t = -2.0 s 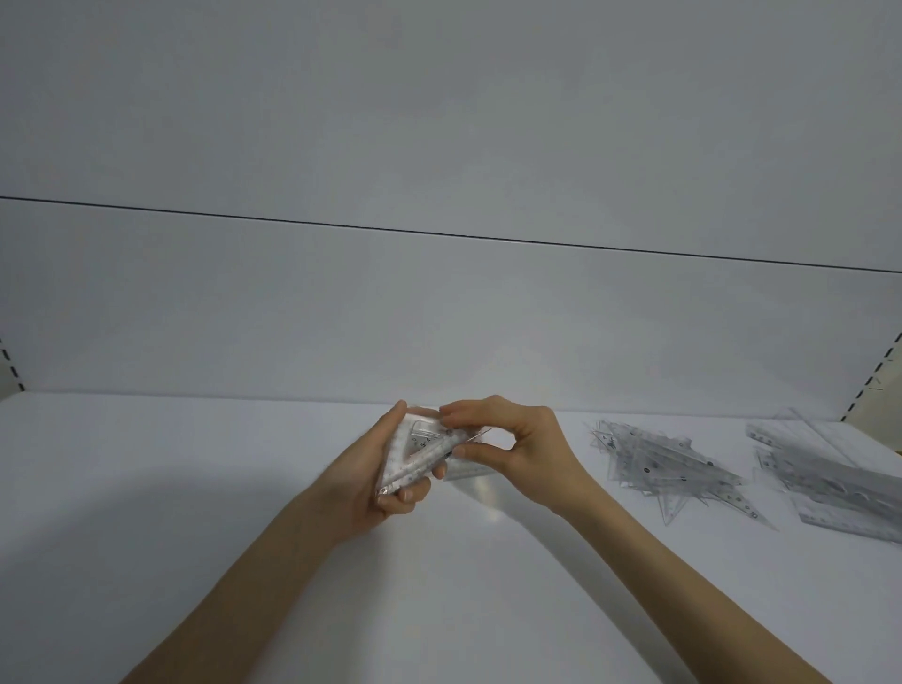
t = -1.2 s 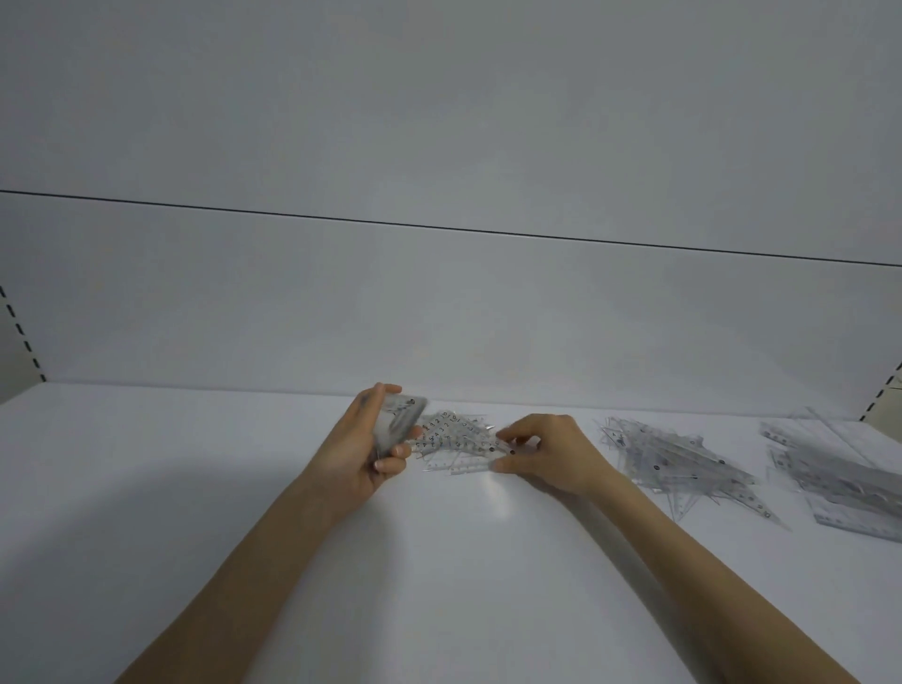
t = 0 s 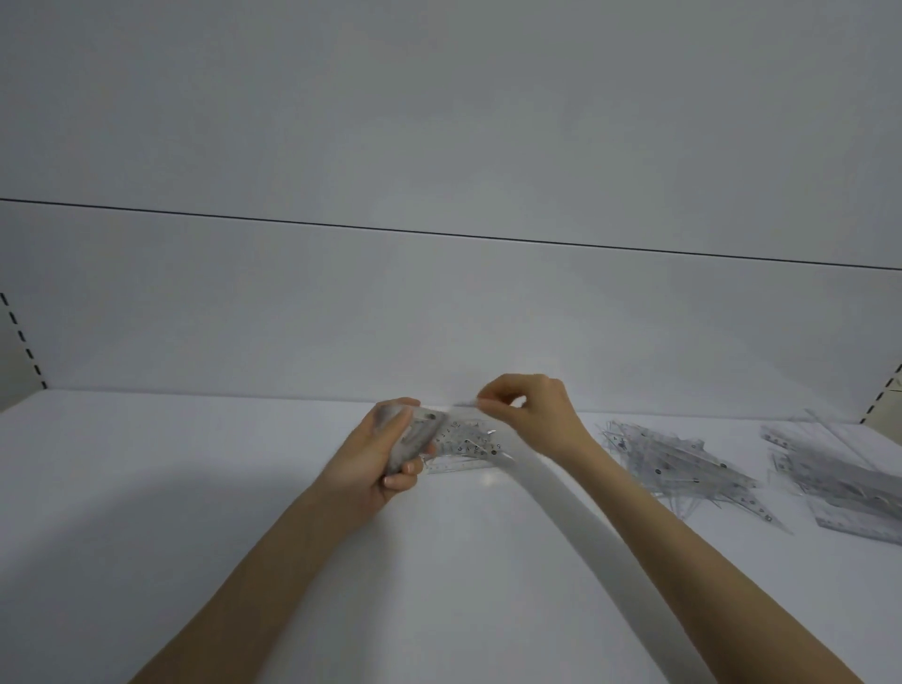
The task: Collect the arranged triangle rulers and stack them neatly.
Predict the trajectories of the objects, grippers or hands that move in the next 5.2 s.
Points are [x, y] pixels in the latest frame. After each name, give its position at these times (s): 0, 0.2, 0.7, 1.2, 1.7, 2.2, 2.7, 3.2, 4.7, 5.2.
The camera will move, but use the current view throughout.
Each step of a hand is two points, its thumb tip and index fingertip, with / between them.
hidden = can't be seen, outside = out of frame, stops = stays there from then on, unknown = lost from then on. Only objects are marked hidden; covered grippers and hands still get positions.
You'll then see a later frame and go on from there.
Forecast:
stack of clear triangle rulers: [411, 433] [398, 424] [421, 437] [428, 436] [405, 425] [408, 436] [426, 439] [392, 419] [405, 423] [394, 416]
clear triangle ruler: hidden [467, 448] [444, 430] [431, 432] hidden hidden hidden hidden hidden hidden
clear triangle ruler with black numbers: hidden hidden hidden hidden [459, 442] [476, 406] [427, 437] hidden hidden hidden
clear triangle ruler with black numbers: hidden hidden hidden hidden hidden hidden hidden [452, 440] [409, 420] hidden
clear triangle ruler with black numbers: hidden hidden hidden hidden hidden hidden hidden hidden [449, 453] [464, 438]
left hand: [413, 407]/[419, 408] [398, 396]/[400, 397] [413, 401]/[433, 408] [417, 402]/[441, 409] [398, 392]/[410, 397] [406, 398]/[422, 410] [430, 400]/[451, 414] [396, 399]/[398, 395] [401, 395]/[412, 397] [389, 394]/[397, 392]
right hand: [476, 405]/[477, 406] [486, 459]/[496, 450] [490, 406]/[488, 409] [456, 400]/[454, 403] [493, 445]/[498, 443] [523, 400]/[520, 407] [469, 411]/[473, 415] [483, 422]/[487, 420] [473, 406]/[477, 411] [506, 422]/[509, 436]

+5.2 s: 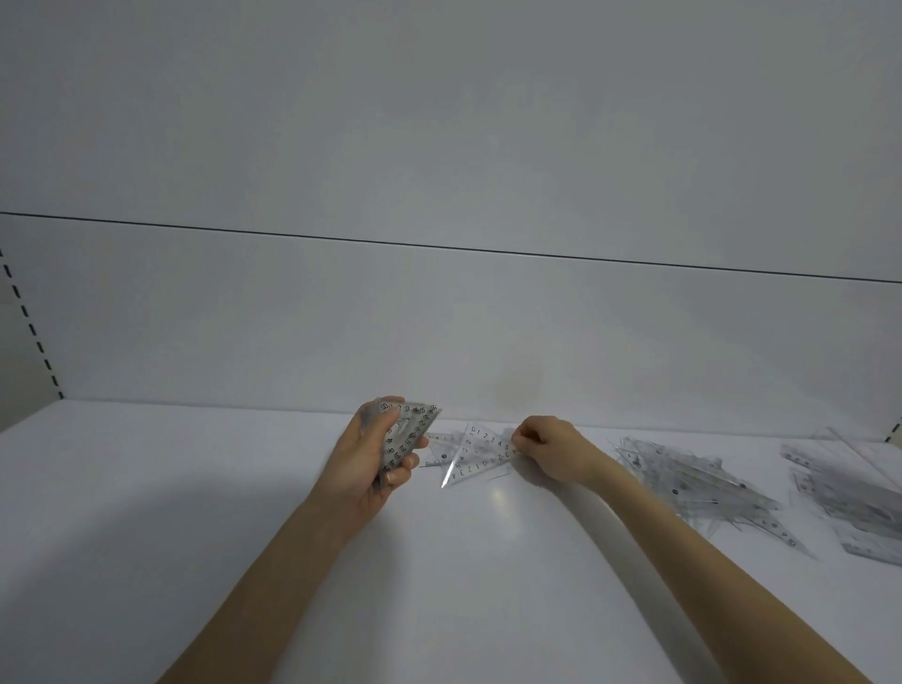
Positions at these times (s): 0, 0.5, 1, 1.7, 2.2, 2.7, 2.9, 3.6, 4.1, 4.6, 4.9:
stack of clear triangle rulers: [404, 432] [428, 440] [400, 432] [407, 433] [412, 443] [428, 447] [427, 441] [421, 436] [393, 421] stops
clear triangle ruler with black numbers: [475, 454] [431, 433] hidden hidden hidden hidden hidden hidden hidden hidden hidden
faintly marked clear triangle ruler: hidden hidden [463, 460] [469, 415] [425, 424] [442, 446] [447, 427] hidden hidden hidden hidden
left hand: [400, 410]/[408, 408] [406, 401]/[449, 425] [404, 417]/[402, 406] [409, 409]/[412, 406] [421, 411]/[427, 408] [442, 429]/[445, 424] [420, 410]/[441, 412] [414, 406]/[428, 412] [386, 396]/[391, 394] stops
right hand: [518, 438]/[520, 452] [467, 398]/[463, 406] [470, 479]/[487, 459] [487, 447]/[482, 450] [437, 431]/[441, 465] [460, 434]/[438, 399] [464, 424]/[460, 394] [455, 429]/[449, 390] [471, 464]/[471, 427] [480, 462]/[478, 443] [484, 465]/[483, 452]

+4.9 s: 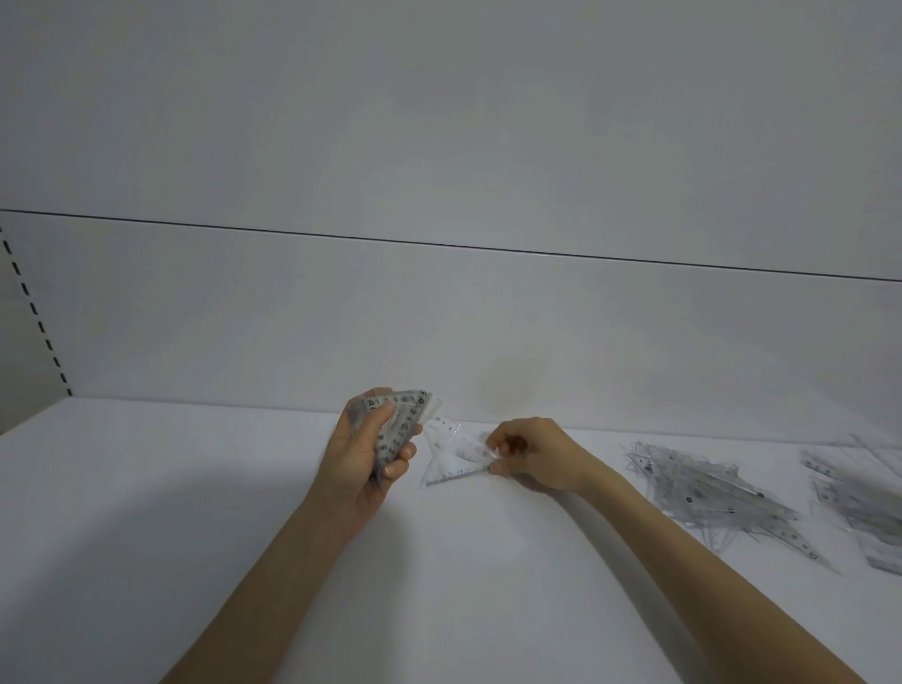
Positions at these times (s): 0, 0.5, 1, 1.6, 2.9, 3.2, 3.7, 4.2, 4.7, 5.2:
stack of clear triangle rulers: [396, 423] [399, 426] [435, 451] [391, 425] [417, 434] [429, 441] [431, 444] [392, 420] [394, 424] [401, 425]
clear triangle ruler: [455, 454] [480, 418] [438, 445] hidden hidden hidden hidden hidden hidden hidden
clear triangle ruler with blue numbers: hidden [478, 471] [478, 471] [462, 467] [483, 382] [435, 434] [437, 439] hidden hidden hidden
clear triangle ruler with a dark dot: hidden hidden hidden hidden [480, 471] [480, 471] [476, 463] [473, 457] [463, 465] [470, 486]
left hand: [394, 404]/[397, 396] [397, 404]/[401, 399] [429, 404]/[452, 419] [389, 403]/[390, 398] [419, 414]/[425, 396] [417, 392]/[446, 403] [424, 401]/[449, 409] [387, 402]/[388, 395] [388, 402]/[390, 395] [398, 403]/[398, 395]
right hand: [491, 469]/[490, 455] [523, 421]/[520, 425] [469, 429]/[473, 416] [482, 482]/[488, 461] [506, 411]/[504, 382] [485, 427]/[460, 425] [463, 438]/[460, 421] [477, 481]/[491, 433] [483, 483]/[504, 456] [504, 486]/[520, 482]

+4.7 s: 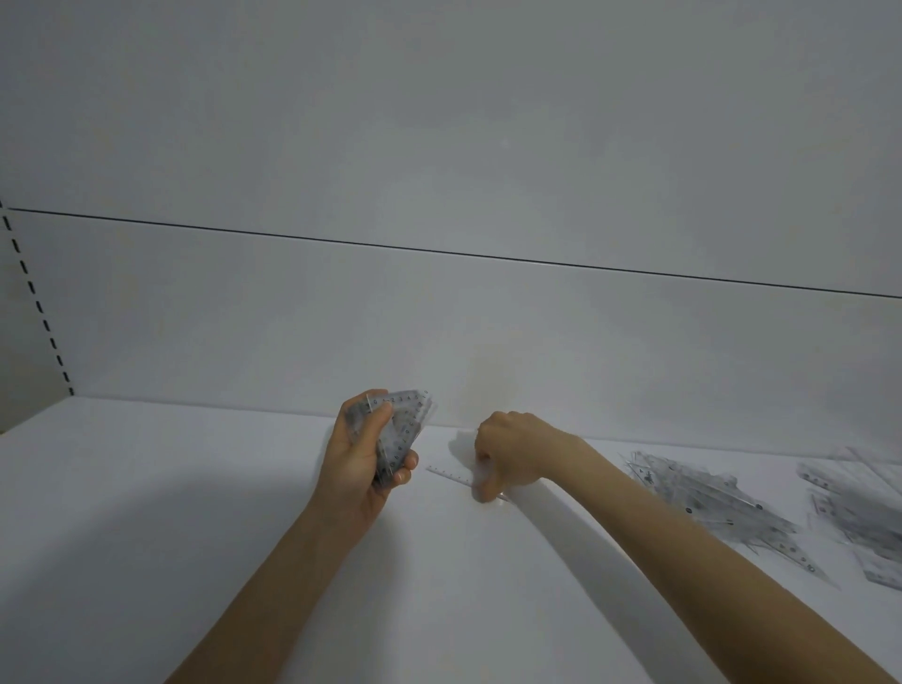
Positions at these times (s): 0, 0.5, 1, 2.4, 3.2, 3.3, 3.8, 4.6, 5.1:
stack of clear triangle rulers: [397, 429] [404, 430] [419, 447] [416, 511] [465, 484] [469, 479] [465, 461] stops
clear triangle ruler with a dark dot: [464, 471] [471, 493] [463, 595] [427, 507] hidden hidden hidden hidden hidden
left hand: [391, 407]/[393, 400] [401, 408]/[402, 400] [419, 415]/[412, 410] [408, 461]/[449, 465] [481, 454]/[486, 502] [483, 447]/[484, 489] [434, 491]/[438, 478] [458, 492]/[443, 471] [409, 486]/[412, 480]
right hand: [484, 489]/[505, 463] [505, 493]/[521, 490] [472, 586]/[507, 592] [437, 499]/[420, 440] [499, 509]/[508, 500] [500, 511]/[505, 508] [485, 489]/[496, 471] [479, 485]/[500, 455] [516, 492]/[518, 478]

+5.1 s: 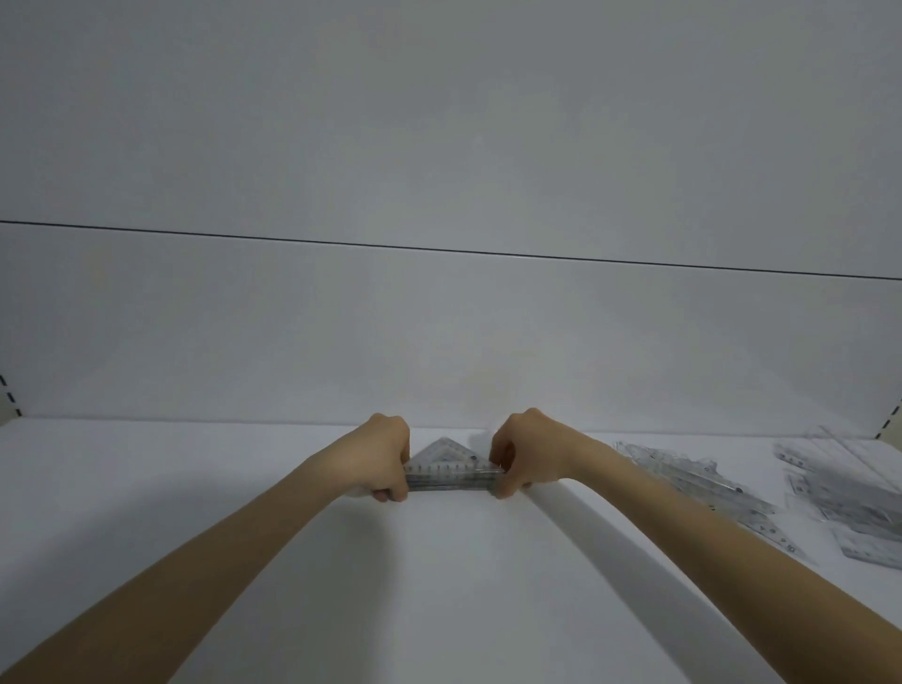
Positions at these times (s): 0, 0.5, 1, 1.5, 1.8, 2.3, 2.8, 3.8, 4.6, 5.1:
left hand: [389, 493]/[392, 486] [379, 490]/[390, 471] [386, 499]/[395, 486] [390, 497]/[391, 481] [401, 498]/[391, 483] [405, 494]/[396, 483] [397, 492]/[391, 483] [419, 498]/[414, 476] [369, 494]/[390, 488] [370, 495]/[394, 469]
right hand: [499, 492]/[500, 477] [506, 484]/[504, 476] [501, 492]/[519, 487] [470, 497]/[467, 446] [452, 494]/[457, 447] [449, 492]/[474, 462] [452, 496]/[478, 464] [452, 495]/[482, 469] [503, 493]/[486, 466] [516, 494]/[520, 501]

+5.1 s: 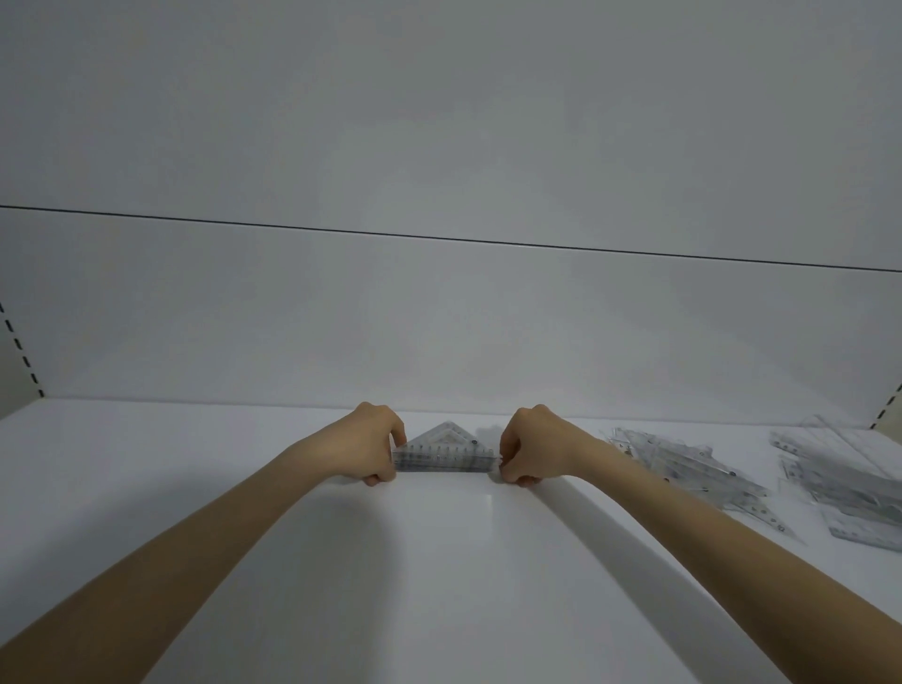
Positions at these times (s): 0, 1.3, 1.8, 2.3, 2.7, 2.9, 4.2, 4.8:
stack of clear triangle rulers: [445, 450] [445, 449] [444, 448] [442, 448] [464, 431] [468, 421] [455, 420] [465, 420]
left hand: [378, 472]/[400, 449] [416, 474]/[413, 461] [406, 472]/[399, 460] [396, 466]/[397, 441] [418, 450]/[417, 429] [422, 438]/[422, 422] [444, 435]/[429, 435] [444, 440]/[430, 429]
right hand: [517, 473]/[520, 479] [468, 472]/[495, 446] [464, 473]/[488, 454] [470, 474]/[483, 453] [485, 455]/[495, 430] [488, 445]/[498, 425] [465, 432]/[470, 414] [476, 443]/[506, 428]

